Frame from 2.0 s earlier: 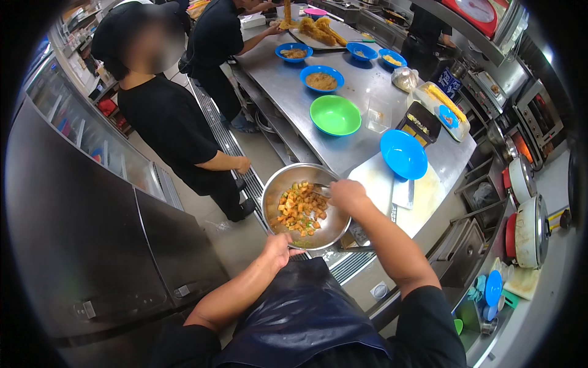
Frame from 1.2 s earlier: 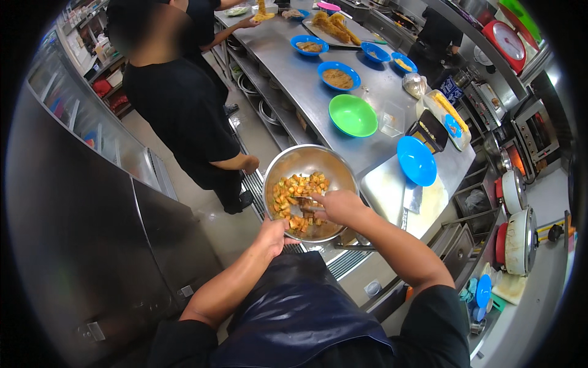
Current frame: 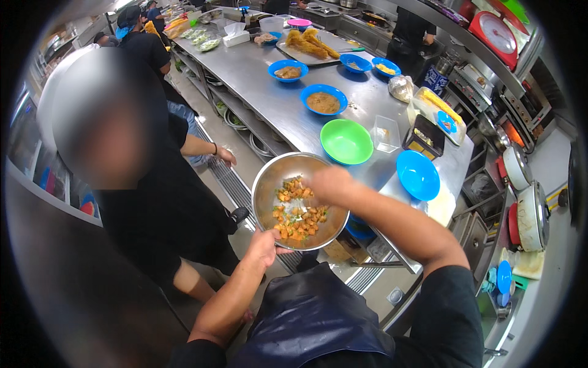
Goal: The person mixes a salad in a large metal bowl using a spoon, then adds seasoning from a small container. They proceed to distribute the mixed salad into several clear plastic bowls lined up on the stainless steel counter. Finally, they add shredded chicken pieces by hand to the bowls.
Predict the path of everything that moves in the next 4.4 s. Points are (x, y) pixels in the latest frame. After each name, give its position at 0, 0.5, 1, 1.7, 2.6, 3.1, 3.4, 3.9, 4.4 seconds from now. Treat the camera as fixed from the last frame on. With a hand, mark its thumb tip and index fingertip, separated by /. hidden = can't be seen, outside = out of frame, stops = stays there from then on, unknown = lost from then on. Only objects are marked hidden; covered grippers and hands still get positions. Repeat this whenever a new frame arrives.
large metal mixing bowl: (300, 201) (291, 145) (258, 110) (226, 76) (228, 46) (238, 48) (239, 51) (243, 61) (234, 59)
metal tongs with black grips: (304, 191) (285, 144) (255, 114) (224, 81) (229, 50) (240, 51) (239, 52) (243, 62) (235, 60)
left hand: (280, 234)/(281, 219) (281, 175)/(282, 170) (249, 135)/(253, 133) (215, 91)/(218, 90) (216, 55)/(223, 56) (223, 56)/(230, 59) (222, 59)/(229, 61) (227, 69)/(232, 72) (218, 68)/(223, 69)
right hand: (315, 208)/(312, 188) (295, 153)/(296, 143) (267, 122)/(263, 115) (226, 86)/(231, 81) (231, 51)/(236, 49) (238, 54)/(244, 54) (236, 55)/(241, 55) (242, 63)/(249, 63) (237, 60)/(242, 58)

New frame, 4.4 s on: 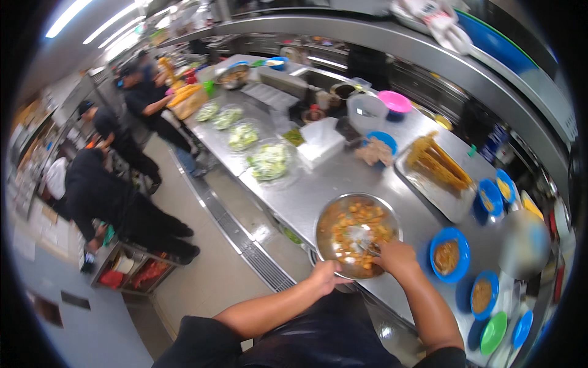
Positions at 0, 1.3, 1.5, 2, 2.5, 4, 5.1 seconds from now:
large metal mixing bowl: (358, 236) (332, 234) (335, 233) (321, 218) (322, 208) (321, 202) (314, 181)
metal tongs with black grips: (369, 248) (345, 248) (330, 233) (325, 228) (318, 212) (327, 211) (324, 190)
left hand: (340, 266)/(338, 252) (307, 257)/(317, 251) (307, 255)/(316, 249) (302, 240)/(305, 230) (301, 235)/(307, 229) (290, 199)/(299, 201) (313, 201)/(315, 187)
right hand: (378, 253)/(381, 240) (345, 256)/(354, 249) (331, 249)/(340, 238) (329, 236)/(339, 226) (321, 227)/(331, 213) (324, 217)/(336, 216) (340, 178)/(328, 183)

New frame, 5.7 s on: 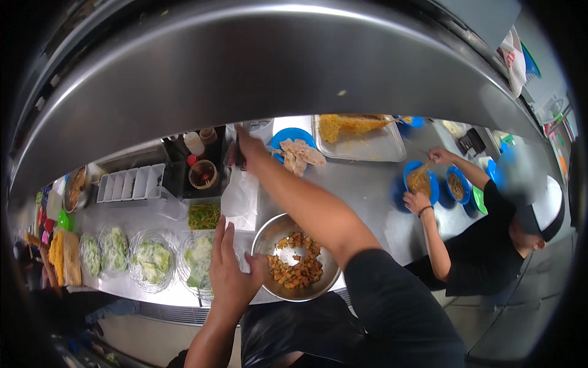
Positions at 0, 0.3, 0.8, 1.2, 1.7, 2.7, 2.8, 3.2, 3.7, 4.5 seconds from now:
large metal mixing bowl: (296, 258) (296, 258) (296, 254) (295, 256) (283, 255) (283, 255) (283, 255) (283, 255) (283, 255) (297, 252)
metal tongs with black grips: (239, 149) hidden hidden hidden hidden (262, 162) (277, 200) (375, 244) (382, 260) (289, 263)
left hand: (244, 253)/(233, 223) (255, 278)/(258, 263) (284, 254)/(286, 243) (259, 273)/(243, 259) (237, 307)/(232, 295) (260, 250)/(254, 232) (270, 244)/(262, 223) (252, 292)/(244, 292) (309, 313)/(296, 299) (287, 288)/(289, 278)
right hand: (238, 125)/(232, 140) (285, 203)/(288, 206) (324, 250)/(322, 243) (318, 229)/(317, 223) (245, 141)/(251, 139) (272, 197)/(271, 183) (287, 233)/(281, 214) (377, 238)/(363, 255) (402, 242)/(378, 253) (301, 267)/(308, 257)

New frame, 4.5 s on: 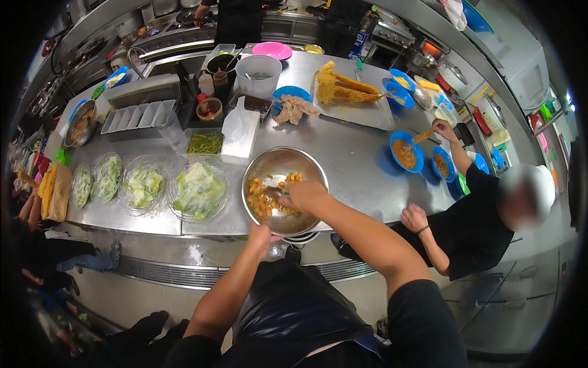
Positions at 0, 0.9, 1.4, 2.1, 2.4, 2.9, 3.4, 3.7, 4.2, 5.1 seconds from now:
large metal mixing bowl: (285, 191) (327, 214) (371, 230) (381, 225) (386, 235) (392, 259) (425, 304) (448, 310) (484, 278) (501, 219)
metal tongs with black grips: (277, 195) (340, 248) (377, 236) (394, 254) (403, 231) (392, 268) (438, 304) (455, 320) (489, 285) (508, 225)
left hand: (271, 220)/(275, 214) (309, 245)/(305, 229) (362, 261)/(360, 250) (371, 254)/(370, 244) (367, 254)/(368, 246) (371, 268)/(372, 257) (414, 307)/(414, 302) (442, 315)/(440, 312) (479, 282)/(479, 275) (503, 221)/(500, 221)
right hand: (288, 198)/(296, 193) (345, 256)/(359, 247) (385, 243)/(393, 235) (394, 267)/(401, 266) (403, 244)/(411, 245) (394, 280)/(401, 285) (432, 315)/(434, 320) (450, 323)/(450, 329) (485, 290)/(487, 293) (509, 228)/(510, 229)

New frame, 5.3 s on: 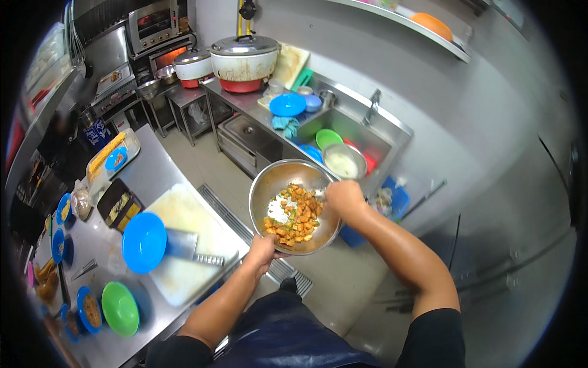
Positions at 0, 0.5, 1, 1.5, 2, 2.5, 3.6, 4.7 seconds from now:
large metal mixing bowl: (296, 207) (272, 134) (203, 113) (159, 95) (131, 91) (116, 100) (96, 115) (76, 154)
metal tongs with black grips: (320, 194) (272, 128) (209, 105) (163, 85) (138, 82) (121, 95) (94, 98) (72, 133)
left hand: (277, 236)/(279, 228) (264, 156)/(264, 154) (207, 129)/(203, 130) (163, 105)/(161, 108) (138, 96)/(133, 100) (120, 104)/(119, 108) (103, 113)/(101, 118) (85, 144)/(84, 151)
right hand: (328, 208)/(337, 203) (279, 136)/(287, 131) (215, 109)/(220, 104) (166, 88)/(171, 86) (143, 83)/(143, 81) (123, 95)/(123, 94) (99, 96)/(98, 100) (74, 131)/(74, 136)

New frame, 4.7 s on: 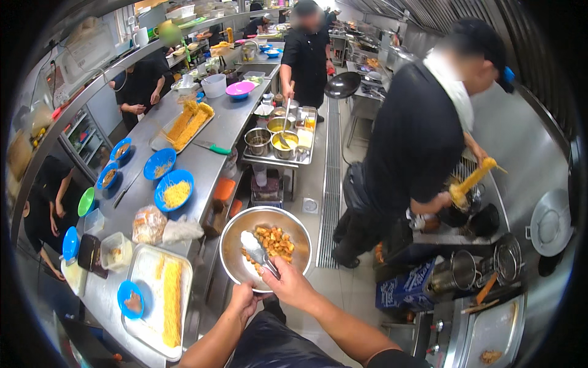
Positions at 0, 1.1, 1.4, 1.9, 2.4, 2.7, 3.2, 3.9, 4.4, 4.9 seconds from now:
large metal mixing bowl: (266, 249) (189, 183) (193, 169) (197, 164) (216, 144) (220, 146) (226, 142) (232, 144) (242, 133) (249, 140)
metal tongs with black grips: (264, 260) (213, 136) (215, 131) stops
left hand: (256, 284)/(258, 274) (186, 200)/(185, 204) (187, 180)/(187, 190) (202, 174)/(199, 171) (221, 145)/(219, 144) (222, 143)/(219, 150) (226, 140)/(227, 142) (226, 143)/(226, 146) (233, 136)/(232, 139) (238, 139)/(236, 144)
right hand: (265, 270)/(271, 263) (212, 143)/(224, 136) (216, 131)/(230, 125) (285, 103)/(289, 104) (286, 105)/(288, 108) (286, 109)/(287, 113) (296, 112)/(293, 116) (296, 109)/(293, 113) (308, 105)/(303, 108) (302, 108)/(298, 111)

